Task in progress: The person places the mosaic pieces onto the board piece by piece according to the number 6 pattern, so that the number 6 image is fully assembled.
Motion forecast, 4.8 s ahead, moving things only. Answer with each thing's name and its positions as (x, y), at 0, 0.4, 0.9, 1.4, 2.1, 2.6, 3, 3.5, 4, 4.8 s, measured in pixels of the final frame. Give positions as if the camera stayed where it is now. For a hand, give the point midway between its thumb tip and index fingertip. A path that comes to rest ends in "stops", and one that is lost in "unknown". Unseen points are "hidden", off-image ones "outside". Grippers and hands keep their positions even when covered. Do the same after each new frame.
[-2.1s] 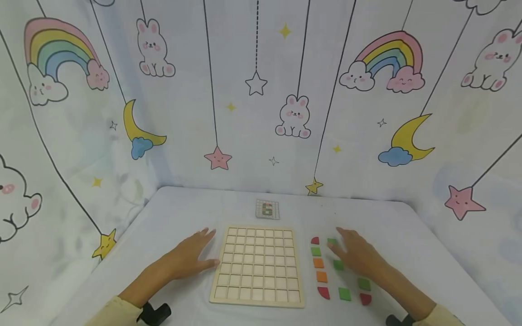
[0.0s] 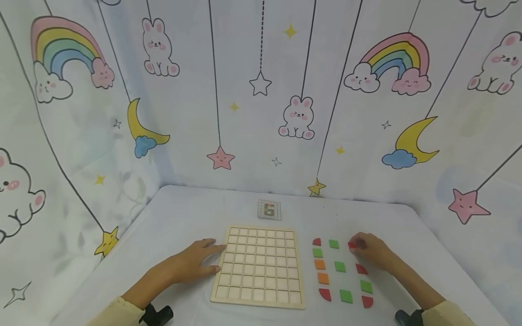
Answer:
red quarter-circle mosaic piece: (352, 244) (352, 244) (335, 237) (306, 236) (274, 238) (270, 241) stops
right hand: (354, 248) (354, 248) (335, 242) (306, 239) (274, 243) (272, 246) (271, 245) (271, 245) (285, 240) (335, 240)

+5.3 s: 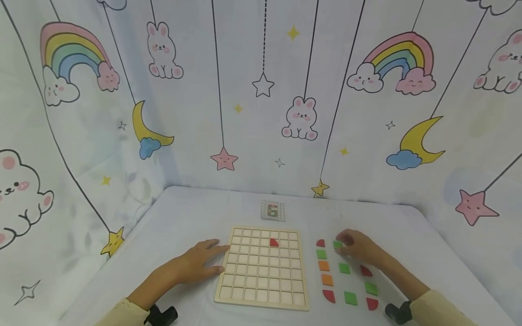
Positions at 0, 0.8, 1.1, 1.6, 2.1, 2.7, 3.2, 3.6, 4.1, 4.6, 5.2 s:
green square mosaic piece: (338, 244) (337, 243) (333, 241) (314, 235) (287, 234) (268, 237) (265, 241) stops
right hand: (339, 247) (340, 246) (336, 242) (315, 236) (288, 235) (270, 239) (266, 242) (266, 243) (266, 244) (274, 238) (319, 241)

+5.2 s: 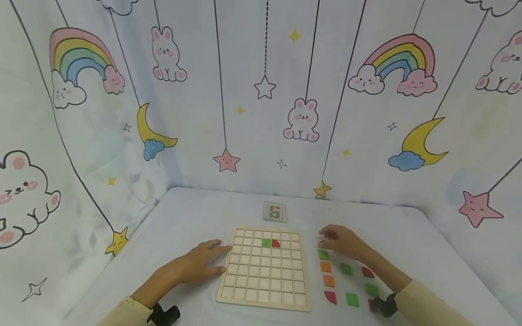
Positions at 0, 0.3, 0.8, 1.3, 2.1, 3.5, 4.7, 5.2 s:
red quarter-circle mosaic piece: (322, 244) (322, 244) (322, 244) (318, 242) (276, 233) (257, 242) stops
right hand: (321, 242) (324, 245) (325, 246) (319, 245) (276, 236) (258, 245) (307, 243) (342, 247)

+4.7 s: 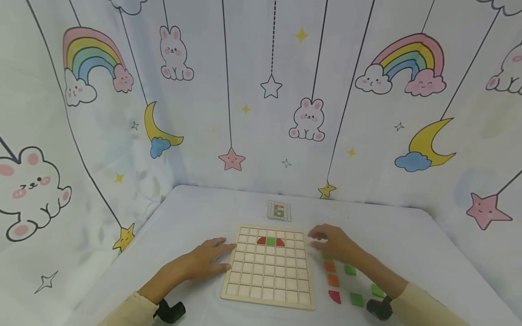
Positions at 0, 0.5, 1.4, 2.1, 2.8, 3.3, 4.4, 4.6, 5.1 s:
green square mosaic piece: (328, 256) (328, 256) (328, 256) (325, 253) (320, 250) (293, 243) (260, 248) stops
right hand: (312, 243) (347, 247) (331, 254) (328, 255) (322, 253) (294, 247) (260, 251) (261, 251) (286, 249)

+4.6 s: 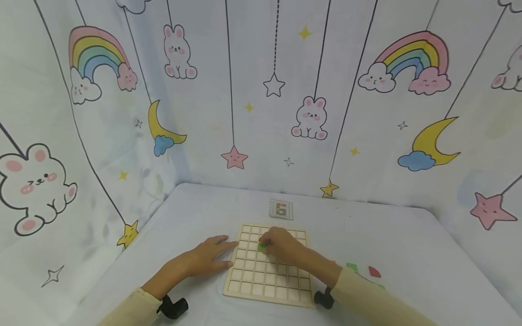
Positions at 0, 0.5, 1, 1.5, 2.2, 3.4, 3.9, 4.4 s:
red quarter-circle mosaic piece: (374, 272) (374, 272) (374, 272) (374, 272) (373, 270) (319, 249) (288, 255) (281, 257)
right hand: (263, 249) (288, 247) (345, 245) (370, 263) (373, 273) (318, 254) (286, 260) (282, 261)

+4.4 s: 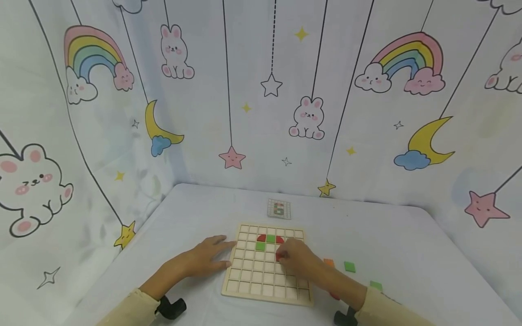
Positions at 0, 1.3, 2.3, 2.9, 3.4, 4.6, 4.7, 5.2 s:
green square mosaic piece: (349, 266) (349, 266) (349, 265) (335, 255) (303, 248) (269, 255) stops
right hand: (280, 260) (339, 252) (349, 268) (335, 257) (302, 250) (270, 260) (271, 260) (284, 257)

